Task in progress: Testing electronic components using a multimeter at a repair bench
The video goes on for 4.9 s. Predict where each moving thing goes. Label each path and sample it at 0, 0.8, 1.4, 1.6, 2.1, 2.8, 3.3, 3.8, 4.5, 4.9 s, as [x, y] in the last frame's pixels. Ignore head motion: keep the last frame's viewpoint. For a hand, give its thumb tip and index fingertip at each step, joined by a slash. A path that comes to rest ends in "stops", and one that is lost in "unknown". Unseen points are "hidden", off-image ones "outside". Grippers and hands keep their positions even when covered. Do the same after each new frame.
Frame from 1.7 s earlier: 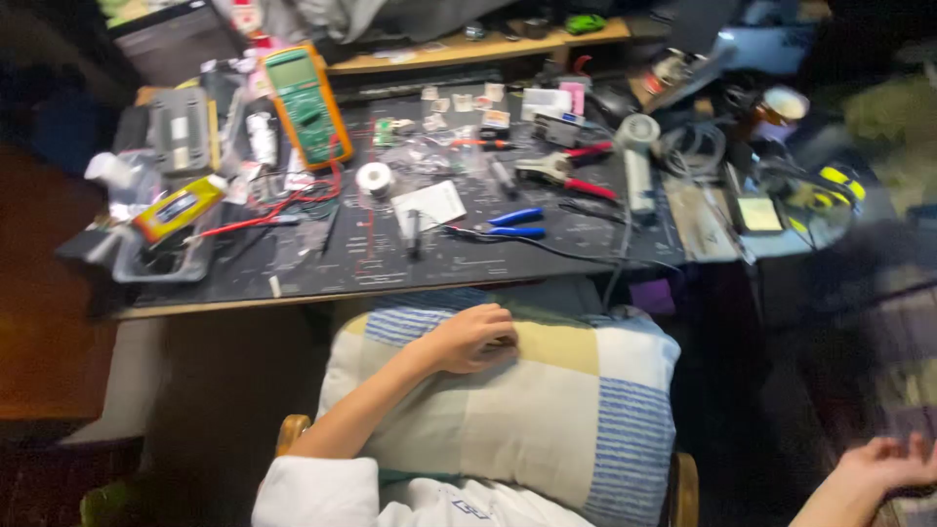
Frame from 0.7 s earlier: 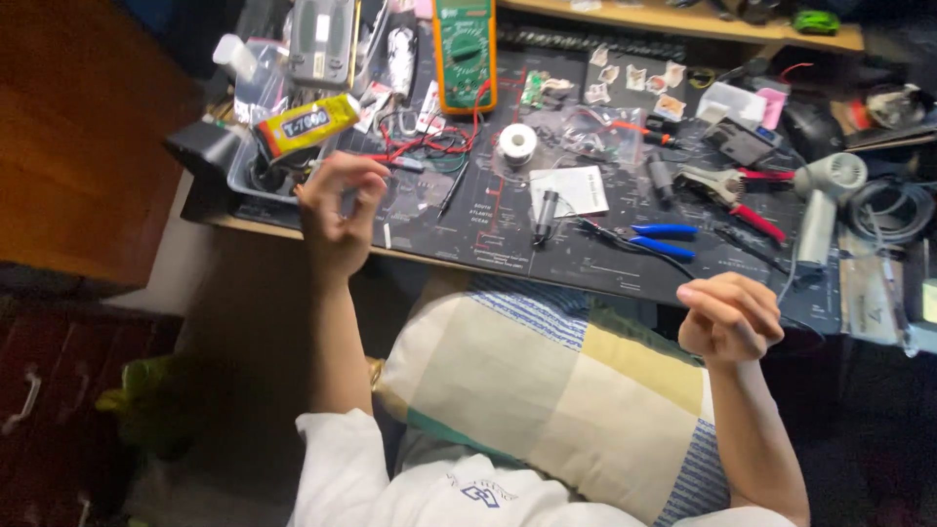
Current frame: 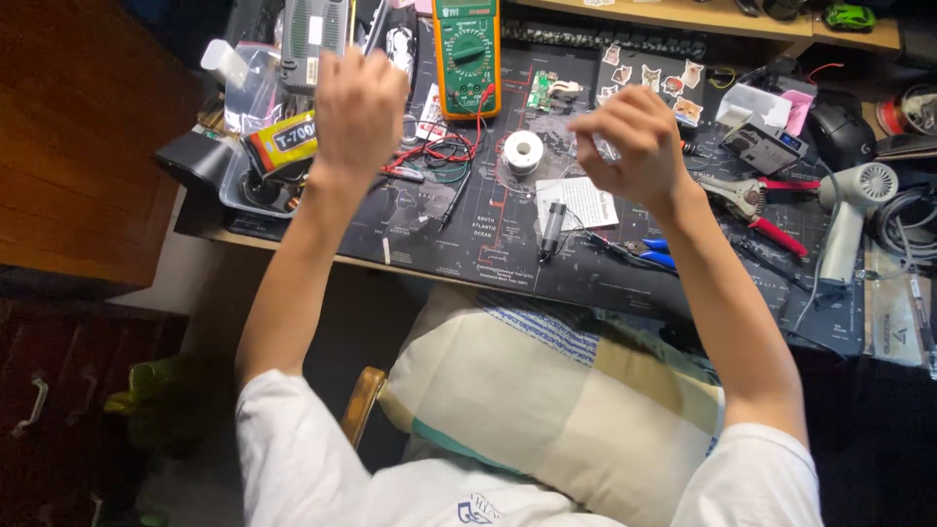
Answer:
black and white patterned hair clipper: [400, 44] outside outside [612, 39] [687, 26] [602, 74] [609, 88] [608, 89] [606, 85] [608, 63]
left hand: [398, 81]/[391, 88] [403, 30]/outside outside outside/[576, 11] [587, 60]/[603, 62] [595, 69]/[607, 39] [597, 100]/[587, 38] [598, 86]/[593, 22] [588, 79]/[586, 16] [572, 65]/[571, 5]
right hand: [579, 133]/[569, 134] [579, 149]/[575, 130] [653, 84]/[638, 53] [601, 108]/[644, 39] [639, 57]/[681, 16] [608, 90]/[607, 54] [631, 91]/[590, 67] [621, 89]/[579, 81] [618, 90]/[585, 68] [598, 105]/[606, 46]

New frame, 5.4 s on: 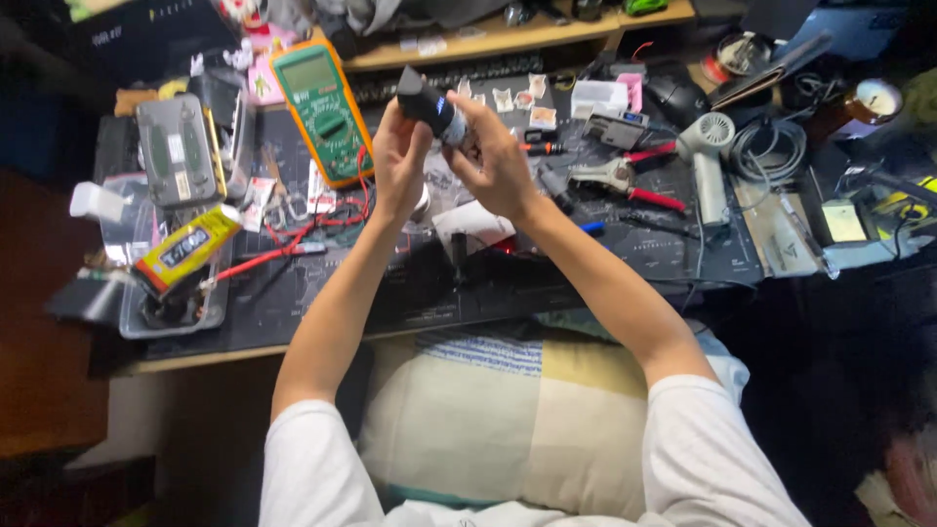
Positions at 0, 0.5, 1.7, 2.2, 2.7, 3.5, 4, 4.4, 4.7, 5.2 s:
black and white patterned hair clipper: [436, 113] [428, 124] [439, 124] [437, 124] [436, 119] [219, 88] [277, 140] [284, 131] hidden hidden
left hand: [424, 125]/[422, 85] [403, 133]/[421, 89] [404, 129]/[425, 115] [422, 129]/[423, 122] [445, 136]/[436, 122] [258, 91]/[222, 83] [289, 155]/[261, 143] [289, 132]/[273, 124] [289, 106]/[272, 96] [306, 102]/[295, 92]
right hand: [447, 148]/[451, 98] [435, 156]/[442, 103] [440, 162]/[434, 119] [443, 150]/[430, 130] [449, 143]/[433, 112] [479, 290]/[517, 300] [744, 183]/[705, 217] [857, 381]/[764, 311] [808, 367]/[748, 383] [808, 259]/[762, 286]

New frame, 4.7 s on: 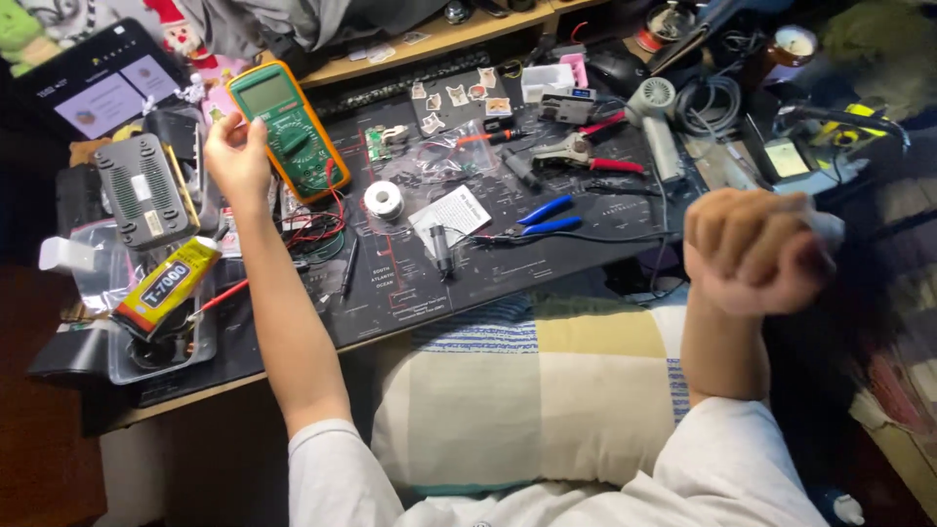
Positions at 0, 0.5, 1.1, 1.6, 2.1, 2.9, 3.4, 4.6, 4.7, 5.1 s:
green and orange multimeter: [287, 130] [306, 126] [335, 127] [331, 130] [320, 130] [309, 124] stops
left hand: [258, 119]/[240, 113] [275, 114]/[262, 106] [296, 103]/[285, 95] [292, 104]/[280, 100] [281, 109]/[271, 108] [268, 114]/[245, 96] [276, 119]/[253, 92] [279, 112]/[246, 83] [278, 114]/[246, 85] [272, 116]/[248, 93]
right hand: [801, 240]/[750, 279] [777, 174]/[741, 208] [833, 222]/[801, 252] [794, 223]/[755, 252] [784, 225]/[744, 252] [723, 519]/[643, 461] [704, 82]/[616, 138] [577, 32]/outside [582, 23]/outside outside

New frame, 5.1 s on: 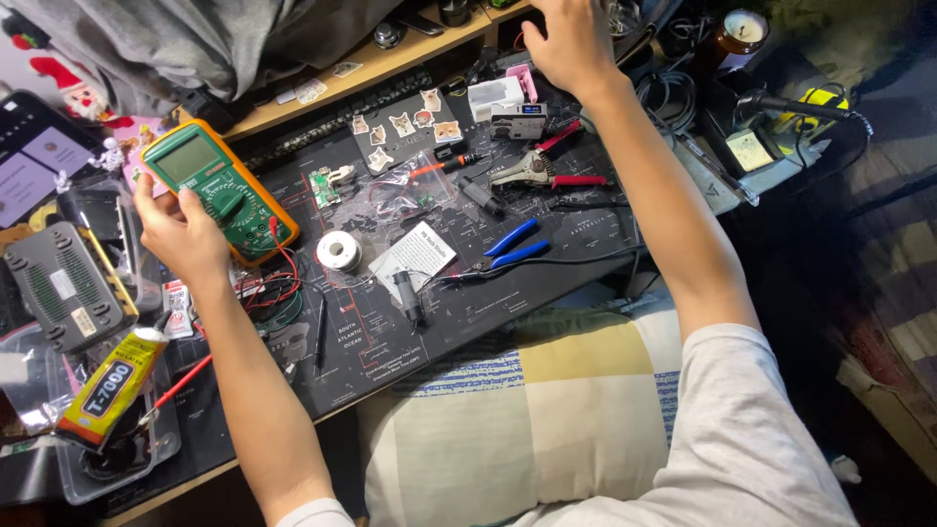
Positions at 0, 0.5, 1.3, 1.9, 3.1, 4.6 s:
red test probe: [182, 382] [182, 382] [182, 382] [186, 357] [278, 184] [271, 214]
black test probe: [321, 329] [321, 329] [321, 329] [263, 264] [369, 136] [306, 176]
left hand: [181, 191]/[147, 172] [192, 187]/[171, 172] [69, 397]/[68, 384] [147, 371]/[157, 373] [264, 185]/[290, 183] [317, 202]/[286, 221]

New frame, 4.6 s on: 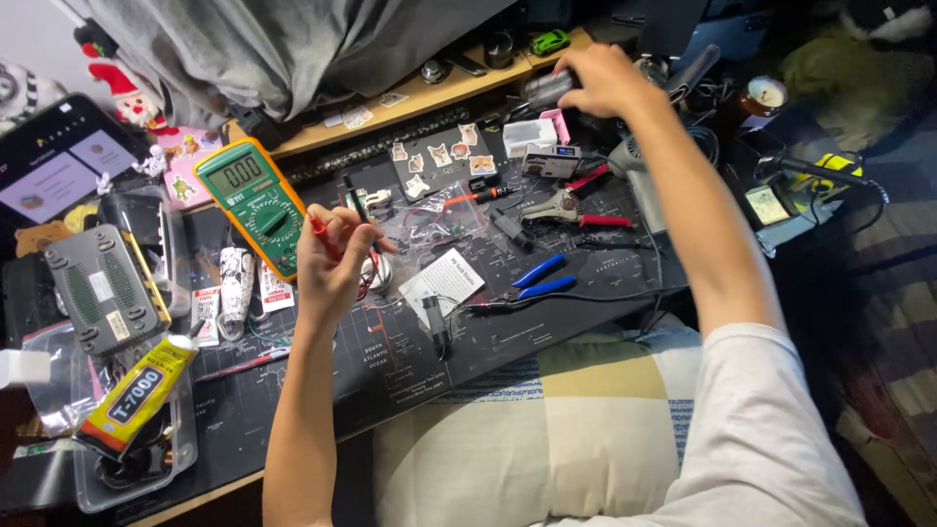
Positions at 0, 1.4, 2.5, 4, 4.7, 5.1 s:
red test probe: [324, 236] [230, 229] [346, 252] [306, 256] [308, 277] [306, 262]
black test probe: [354, 201] [259, 213] [369, 241] [329, 248] [328, 266] [323, 255]
black battery holder with wires: [548, 88] [445, 151] [437, 203] [467, 181] [461, 196] [449, 199]
left hand: [367, 227]/[337, 243] [301, 215]/[268, 230] [399, 238]/[363, 261] [323, 264]/[325, 256] [316, 279]/[317, 284] [317, 271]/[314, 267]
right hand: [560, 103]/[558, 76] [455, 176]/[454, 129] [434, 207]/[419, 166] [460, 179]/[454, 152] [449, 191]/[440, 162] [435, 199]/[430, 165]

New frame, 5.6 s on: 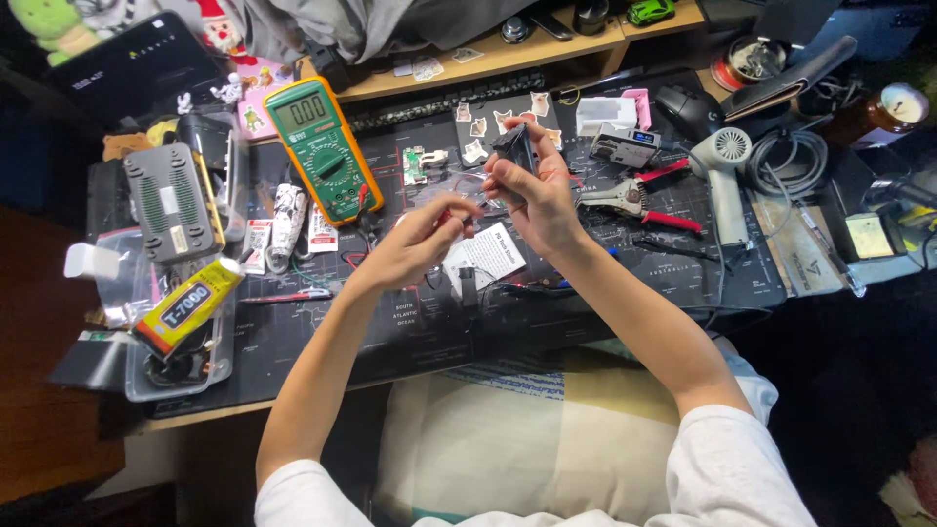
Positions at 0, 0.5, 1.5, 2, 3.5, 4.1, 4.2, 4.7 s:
red test probe: [451, 220] [452, 217] [431, 219] [441, 219] [417, 215] [431, 236] stops
black test probe: [471, 215] [460, 208] [448, 215] [438, 245] [430, 235] hidden hidden hidden
black battery holder with wires: [514, 158] [497, 176] [511, 159] [499, 170] [482, 182] [483, 226] stops
left hand: [461, 222]/[481, 214] [454, 215]/[464, 234] [461, 222]/[456, 197] [451, 216]/[462, 202] [432, 202]/[434, 199] [457, 236]/[456, 236] stops
right hand: [497, 164]/[509, 124] [469, 189]/[490, 140] [487, 166]/[508, 121] [475, 181]/[494, 134] [456, 203]/[468, 148] [480, 250]/[470, 211] [482, 249]/[467, 210] [488, 236]/[484, 218]

